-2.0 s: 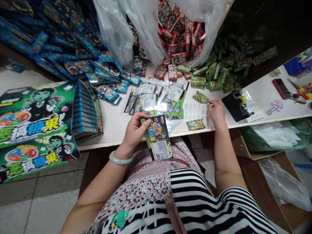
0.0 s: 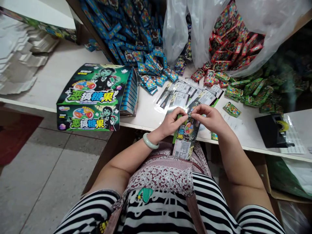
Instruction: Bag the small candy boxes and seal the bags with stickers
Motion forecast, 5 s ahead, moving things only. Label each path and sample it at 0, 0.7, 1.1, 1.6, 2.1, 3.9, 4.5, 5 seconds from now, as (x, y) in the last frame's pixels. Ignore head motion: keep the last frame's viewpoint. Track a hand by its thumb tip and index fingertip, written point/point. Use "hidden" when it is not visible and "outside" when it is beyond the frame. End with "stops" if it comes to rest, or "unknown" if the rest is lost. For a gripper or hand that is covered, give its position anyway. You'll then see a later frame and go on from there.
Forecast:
clear bag of small candy boxes with printed card: (186, 133) (186, 135) (187, 135) (180, 118) (182, 130) (115, 80) (83, 24) (71, 42)
green cartoon-printed candy display box: (97, 96) (97, 96) (97, 96) (97, 96) (97, 96) (97, 92) (115, 85) (115, 86)
left hand: (188, 117)/(186, 117) (188, 120)/(186, 118) (187, 121)/(190, 118) (156, 101)/(167, 101) (181, 126)/(182, 123) (106, 79)/(104, 72) (110, 87)/(113, 82) (112, 86)/(113, 85)
right hand: (189, 115)/(193, 115) (188, 116)/(191, 111) (192, 116)/(191, 114) (194, 126)/(193, 120) (189, 136)/(182, 136) (115, 82)/(117, 81) (102, 30)/(98, 18) (97, 51)/(88, 36)

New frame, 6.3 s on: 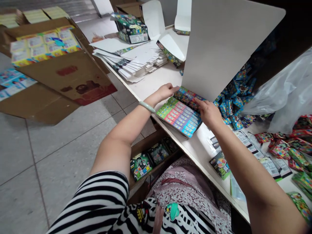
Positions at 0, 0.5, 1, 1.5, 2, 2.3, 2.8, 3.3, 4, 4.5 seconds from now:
clear bag of small candy boxes with printed card: (189, 99) (191, 99) (191, 99) (191, 91) (173, 110) (191, 96) (191, 92) (190, 84) (190, 115) (191, 115)
green cartoon-printed candy display box: (183, 110) (183, 110) (183, 110) (187, 112) (191, 114) (191, 114) (187, 114) (188, 107) stops
left hand: (178, 88)/(174, 92) (176, 97)/(174, 98) (181, 105)/(183, 106) (180, 104)/(183, 105) unknown
right hand: (200, 107)/(194, 99) (191, 109)/(190, 102) (193, 106)/(193, 105) (202, 89)/(201, 88) (199, 87)/(191, 80) (196, 100)/(194, 90) (202, 99)/(199, 86) (203, 98)/(202, 89) (205, 112)/(199, 111) (204, 113)/(199, 112)

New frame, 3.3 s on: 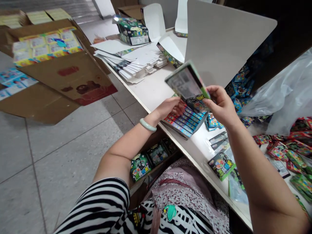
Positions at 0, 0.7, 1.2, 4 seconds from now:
clear bag of small candy boxes with printed card: (188, 86) (189, 116) (189, 116) hidden
green cartoon-printed candy display box: (187, 116) (187, 116) (187, 116) (179, 116)
left hand: (183, 98)/(185, 107) (189, 106)/(191, 103) (189, 107)/(192, 103) (172, 100)/(169, 87)
right hand: (201, 100)/(200, 91) (203, 114)/(197, 112) (202, 115)/(198, 113) (183, 122)/(182, 115)

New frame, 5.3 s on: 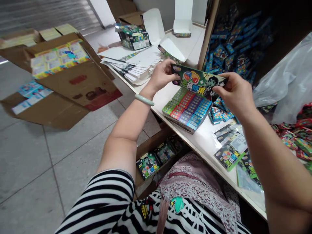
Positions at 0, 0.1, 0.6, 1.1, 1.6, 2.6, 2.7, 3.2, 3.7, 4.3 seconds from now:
green cartoon-printed candy display box: (190, 101) (188, 103) (186, 108) (187, 109) (187, 109) (189, 109) (189, 109) (189, 109) (190, 110) hidden
left hand: (179, 80)/(175, 68) (176, 87)/(173, 75) (166, 110)/(167, 98) (165, 115)/(166, 105) (165, 116)/(166, 106) (168, 119)/(166, 111) (168, 119)/(165, 110) (170, 111)/(166, 103) (175, 112)/(165, 95) unknown
right hand: (211, 90)/(214, 80) (206, 100)/(208, 88) (195, 128)/(195, 114) (194, 130)/(195, 119) (195, 132)/(192, 122) (197, 134)/(192, 125) (196, 134)/(192, 125) (196, 135)/(192, 125) (202, 128)/(212, 112) (258, 146)/(266, 128)

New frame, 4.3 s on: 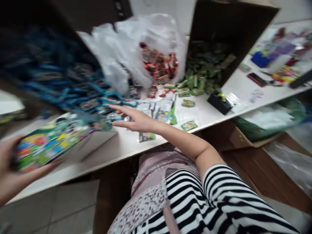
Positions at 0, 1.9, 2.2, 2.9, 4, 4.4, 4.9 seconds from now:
piece of clear tape: hidden (231, 118) (217, 122) (45, 141) (52, 138) (56, 137) (76, 135)
right hand: (116, 121)/(104, 109) (229, 117)/(233, 120) (218, 117)/(217, 122) (49, 154)/(34, 146) (46, 148)/(56, 132) (55, 145)/(57, 131) (71, 138)/(79, 130)

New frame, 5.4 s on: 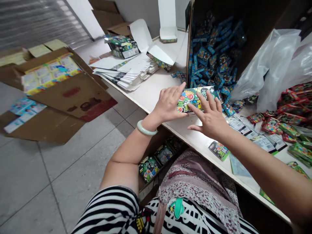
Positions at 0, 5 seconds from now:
green cartoon-printed candy display box: (194, 101) (162, 147)
left hand: (190, 115)/(186, 84) (154, 152)/(157, 153)
right hand: (186, 126)/(186, 100) (170, 139)/(158, 137)

